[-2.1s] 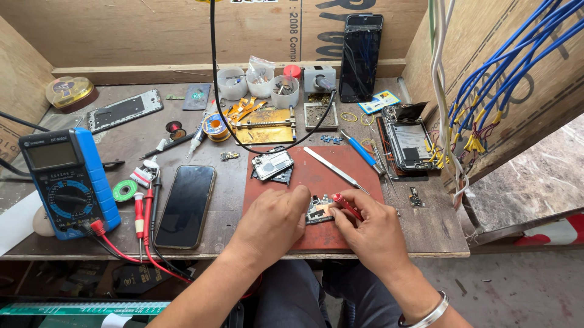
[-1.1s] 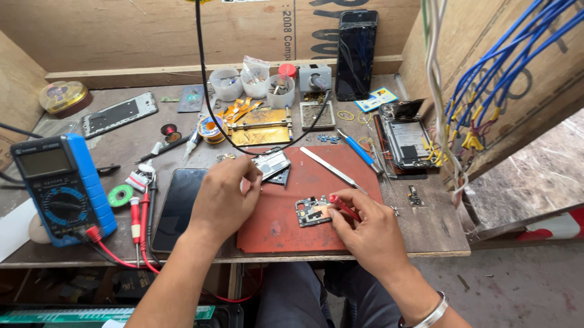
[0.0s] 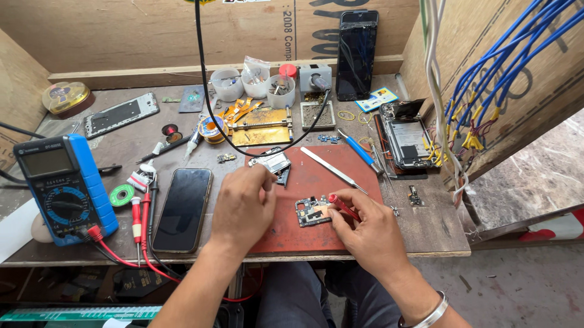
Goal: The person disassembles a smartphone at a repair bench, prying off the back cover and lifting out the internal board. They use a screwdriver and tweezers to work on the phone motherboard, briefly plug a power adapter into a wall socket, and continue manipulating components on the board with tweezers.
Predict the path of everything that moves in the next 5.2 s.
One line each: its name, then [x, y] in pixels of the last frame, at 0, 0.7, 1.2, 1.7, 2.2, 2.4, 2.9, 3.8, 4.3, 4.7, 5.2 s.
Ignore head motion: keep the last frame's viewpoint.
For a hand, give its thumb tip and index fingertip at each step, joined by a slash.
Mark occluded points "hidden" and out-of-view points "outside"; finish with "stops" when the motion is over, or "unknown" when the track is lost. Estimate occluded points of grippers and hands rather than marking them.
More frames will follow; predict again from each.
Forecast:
red precision screwdriver: [344, 207] [344, 209] [343, 209] [343, 208] [380, 199] [389, 198] [342, 197] [306, 208] [307, 212] [321, 159] [310, 149]
tiny black square phone component: hidden hidden hidden hidden hidden hidden hidden hidden hidden [308, 175] [311, 188]
left hand: [274, 188]/[269, 187] [298, 222]/[292, 221] [297, 219]/[287, 212] [270, 175]/[261, 167] [302, 225]/[294, 193] [306, 225]/[293, 187] [310, 229]/[296, 194] [312, 227]/[296, 187] [310, 224]/[294, 190] [313, 227]/[296, 192] [313, 229]/[293, 204]
right hand: [332, 210]/[337, 199] [329, 211]/[335, 198] [330, 210]/[335, 198] [331, 211]/[336, 199] [366, 196]/[353, 194] [375, 196]/[357, 195] [330, 207]/[333, 185] [322, 205]/[321, 191] [316, 211]/[320, 196] [313, 167]/[328, 154] [307, 160]/[320, 148]

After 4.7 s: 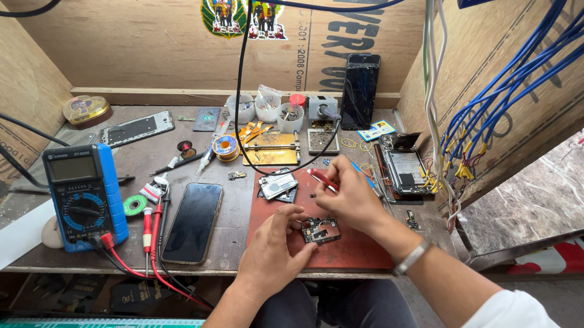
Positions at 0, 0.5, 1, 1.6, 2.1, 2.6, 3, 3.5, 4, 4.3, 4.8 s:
small phone motherboard with copper patch: [320, 231] [321, 232] [322, 237] [326, 244] stops
red precision screwdriver: [325, 180] [314, 172] [347, 201] [337, 208] stops
tiny black square phone component: [313, 195] [315, 207] [318, 219] stops
left hand: [314, 246]/[300, 211] [315, 248]/[297, 222] [313, 253]/[299, 226] [315, 263]/[303, 241] [314, 257]/[302, 239] [317, 257]/[310, 230] [317, 257]/[309, 226] [317, 257]/[310, 220] [315, 255]/[308, 219] [318, 255]/[309, 218] [320, 262]/[309, 223]
right hand: [316, 189]/[330, 177] [310, 182]/[322, 171] [346, 211]/[346, 194] [345, 227]/[343, 213] [347, 236]/[339, 217] [340, 234]/[335, 218] [332, 256]/[327, 243] [339, 249]/[338, 235] [338, 245]/[342, 238] [365, 228]/[365, 227] [372, 225]/[376, 222]

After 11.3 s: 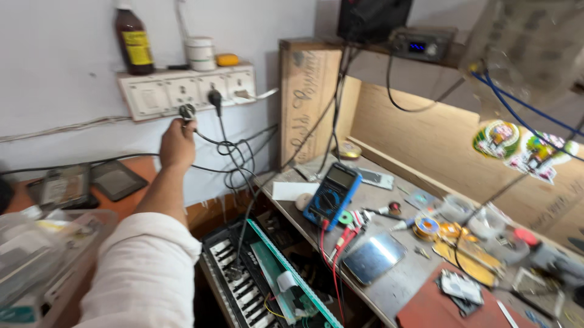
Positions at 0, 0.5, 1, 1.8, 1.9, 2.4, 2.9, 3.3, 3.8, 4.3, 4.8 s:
silver metal tweezers: hidden hidden [515, 322] [265, 124] [260, 114] [228, 104] [217, 97] [325, 185] outside outside outside
black power plug with cord: [187, 114] hidden hidden [201, 112] [204, 112] [208, 113] [202, 106] [195, 104] hidden hidden hidden

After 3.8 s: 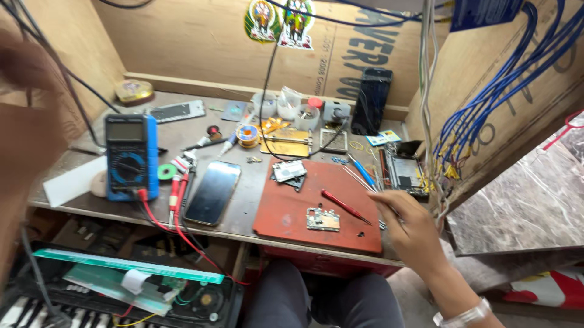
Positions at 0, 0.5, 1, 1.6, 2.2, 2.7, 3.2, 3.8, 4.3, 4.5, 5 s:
silver metal tweezers: [364, 184] [344, 186] [349, 188] stops
left hand: [145, 96]/[141, 64] [305, 225]/[303, 188] [315, 236]/[309, 210] [315, 240]/[311, 211] [311, 242]/[306, 204] stops
right hand: [381, 208]/[374, 198] [357, 210]/[352, 199] [327, 219]/[324, 212] [313, 184]/[313, 181] [356, 224]/[357, 218] [365, 247]/[363, 227] [341, 251]/[341, 240] [320, 239]/[325, 235] [346, 286]/[342, 278] [339, 262]/[336, 254] [321, 239]/[324, 235]

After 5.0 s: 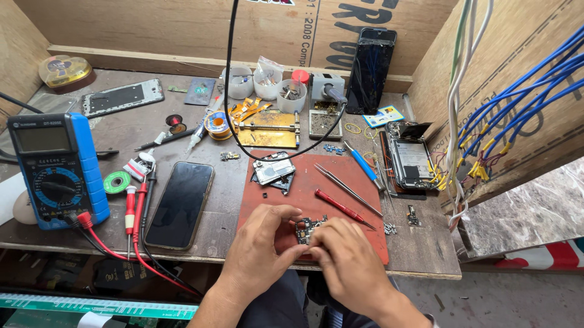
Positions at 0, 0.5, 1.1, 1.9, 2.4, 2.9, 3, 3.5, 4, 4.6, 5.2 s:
silver metal tweezers: [348, 190] [348, 190] [348, 190] [348, 190] [351, 177] [382, 220] [379, 230] [389, 256] [380, 269] [379, 268] [390, 271]
left hand: [306, 249]/[294, 212] [307, 250]/[294, 211] [306, 249]/[293, 210] [301, 242]/[293, 206] [307, 254]/[306, 209] [311, 256]/[312, 206] [312, 258]/[313, 208] [309, 255]/[313, 203] [311, 256]/[312, 205] [312, 250]/[312, 202] [311, 248]/[312, 200]
right hand: [318, 248]/[320, 243] [348, 310]/[346, 300] [334, 308]/[343, 302] [365, 218]/[368, 212] [368, 196]/[357, 178] [396, 264]/[391, 231] [389, 256]/[387, 240] [393, 285]/[389, 271] [372, 293]/[376, 280] [372, 277]/[373, 256] [358, 260]/[358, 248]

